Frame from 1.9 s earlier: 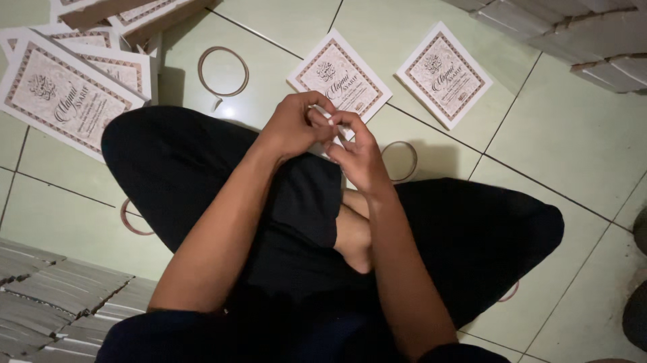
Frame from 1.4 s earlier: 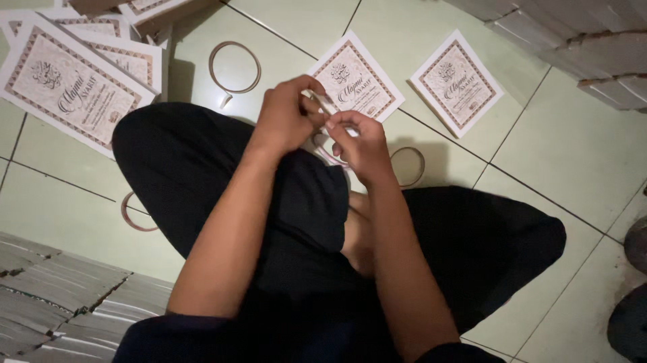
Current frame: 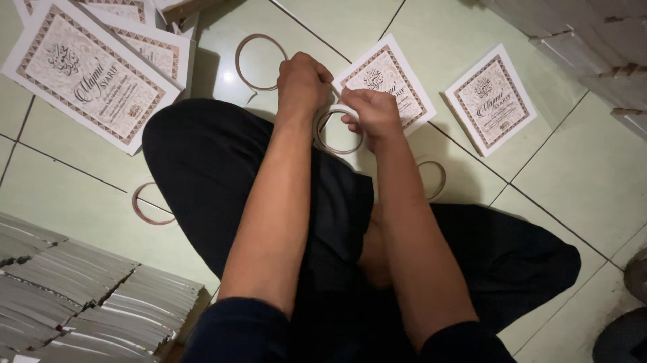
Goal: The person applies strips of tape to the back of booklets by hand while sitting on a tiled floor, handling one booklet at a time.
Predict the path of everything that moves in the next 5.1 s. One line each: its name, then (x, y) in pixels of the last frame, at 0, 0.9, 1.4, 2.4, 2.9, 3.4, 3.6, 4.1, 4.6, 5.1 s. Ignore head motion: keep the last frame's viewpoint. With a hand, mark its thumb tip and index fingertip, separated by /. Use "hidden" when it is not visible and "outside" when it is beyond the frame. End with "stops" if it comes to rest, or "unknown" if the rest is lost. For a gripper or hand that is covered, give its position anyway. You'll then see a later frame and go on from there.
white tape roll: (340, 130) (342, 129) (341, 128) (380, 185) stops
left hand: (321, 85)/(331, 82) (322, 82)/(331, 86) (327, 80)/(327, 82) (323, 79)/(326, 82) (324, 79)/(328, 82) (324, 78)/(325, 80) (323, 78)/(324, 80) (356, 116)/(359, 108) (382, 150)/(376, 123) (379, 150)/(368, 118)
right hand: (342, 90)/(343, 98) (340, 91)/(341, 97) (341, 91)/(341, 96) (385, 156)/(383, 164) (384, 153)/(382, 163) (386, 154)/(390, 175) (386, 156)/(404, 177) (384, 152)/(383, 166) (390, 158)/(385, 157) (388, 157)/(388, 167)

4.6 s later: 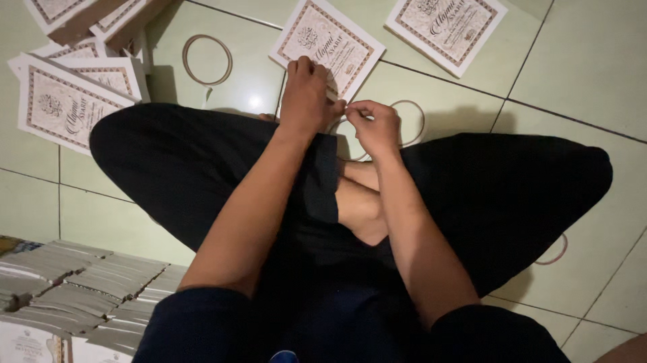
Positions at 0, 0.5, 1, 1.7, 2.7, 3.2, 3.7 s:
white tape roll: (350, 138) (347, 139) (349, 141) (415, 152) (396, 158) (401, 156) (408, 150)
white booklet with ornate border: (328, 48) (328, 48) (328, 48) (339, 62) (457, 9) (446, 12) (446, 12)
left hand: (341, 105)/(324, 79) (341, 106)/(317, 78) (341, 99)/(321, 75) (311, 82)/(288, 80) (413, 7)/outside (349, 36)/(333, 3) (93, 91)/(50, 108)
right hand: (349, 110)/(346, 110) (349, 110)/(351, 119) (350, 109)/(349, 114) (443, 126)/(436, 133) (416, 131)/(414, 131) (424, 128)/(423, 127) (433, 125)/(435, 134)

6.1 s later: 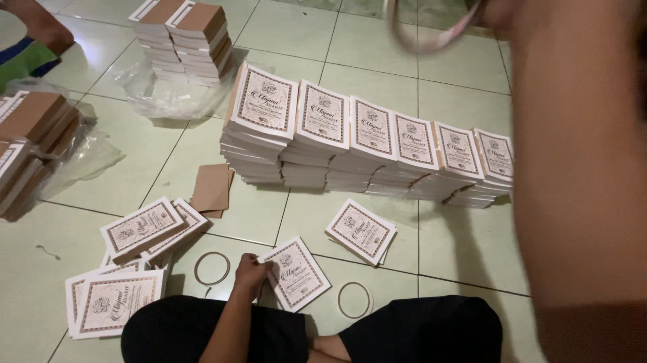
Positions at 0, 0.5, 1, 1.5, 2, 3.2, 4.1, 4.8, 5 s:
white tape roll: hidden (327, 319) (334, 288) (321, 293) (309, 298) (287, 304) (277, 303) stops
white booklet with ornate border: (294, 273) (298, 266) (300, 261) (302, 263) (300, 256) (304, 259) stops
left hand: (275, 261)/(261, 257) (264, 261)/(263, 258) (273, 263)/(262, 256) (278, 272)/(264, 257) (269, 262)/(265, 257) (286, 276)/(289, 272) (259, 258)/(262, 256) (259, 269)/(265, 264) (261, 269)/(266, 264)

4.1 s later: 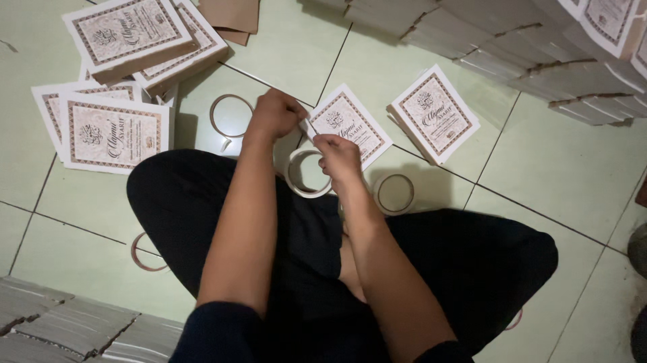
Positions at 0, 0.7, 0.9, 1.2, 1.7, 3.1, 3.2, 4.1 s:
white tape roll: (310, 172) (313, 172) (313, 172) (313, 173) (312, 172) (348, 209) stops
left hand: (295, 113)/(299, 110) (292, 125)/(300, 120) (294, 126)/(301, 121) (298, 123)/(302, 122) (295, 121)/(301, 124) (293, 121)/(303, 126) (295, 120)/(303, 126) (295, 124)/(302, 112)
right hand: (317, 139)/(316, 140) (315, 140)/(313, 140) (313, 139)/(313, 140) (315, 140)/(314, 141) (317, 140)/(319, 141) (354, 178)/(353, 194) (354, 178)/(356, 197) (356, 178)/(361, 200)

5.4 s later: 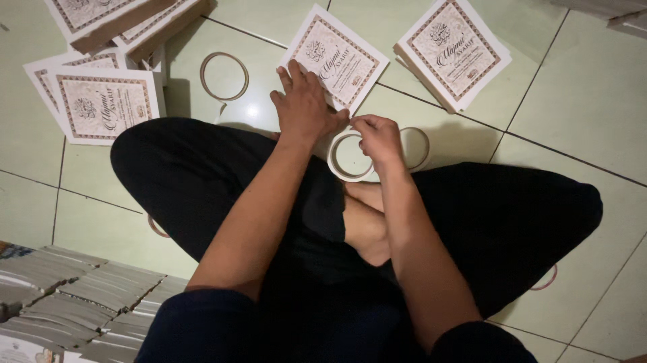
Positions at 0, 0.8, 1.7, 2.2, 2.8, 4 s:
white tape roll: (351, 155) (360, 151) (380, 150) stops
white booklet with ornate border: (334, 61) (334, 61) (341, 59) (346, 70) (348, 77) (333, 67)
left hand: (348, 114)/(305, 71) (350, 121)/(310, 74) (331, 83)/(297, 62) (313, 86)/(288, 79) (319, 99)/(298, 84) (299, 64)/(282, 57)
right hand: (354, 121)/(349, 123) (348, 115)/(356, 126) (391, 128)/(392, 128) (385, 125)/(387, 126) (381, 130)/(382, 122) (387, 122)/(387, 121)

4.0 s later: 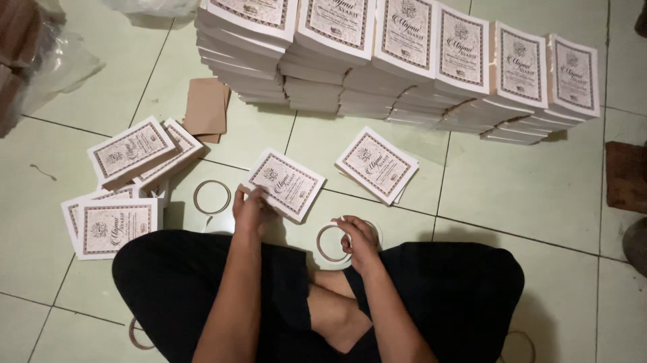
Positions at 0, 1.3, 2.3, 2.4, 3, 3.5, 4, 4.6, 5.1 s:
white tape roll: (336, 242) (345, 253) (339, 246) (340, 247) (336, 245) (374, 241) (380, 237) (356, 242) (327, 242)
white booklet with ornate border: (284, 185) (390, 171) (385, 170) stops
white booklet with ornate border: (118, 227) (118, 227) (122, 228) (123, 231) (157, 193) (308, 202) (314, 200) (316, 189) (304, 190)
left hand: (264, 185)/(253, 181) (371, 171)/(351, 172) (130, 232)/(86, 243) (129, 235)/(86, 247) (154, 189)/(153, 181) (290, 188)/(285, 185) (291, 227)/(278, 207) (296, 204)/(298, 183) (310, 231)/(313, 231)
right hand: (336, 219)/(337, 218) (344, 226)/(342, 224) (343, 223)/(345, 222) (343, 223)/(347, 222) (339, 224)/(340, 222) (375, 221)/(389, 221) (390, 223)/(396, 220) (358, 235)/(357, 227) (325, 236)/(322, 225)

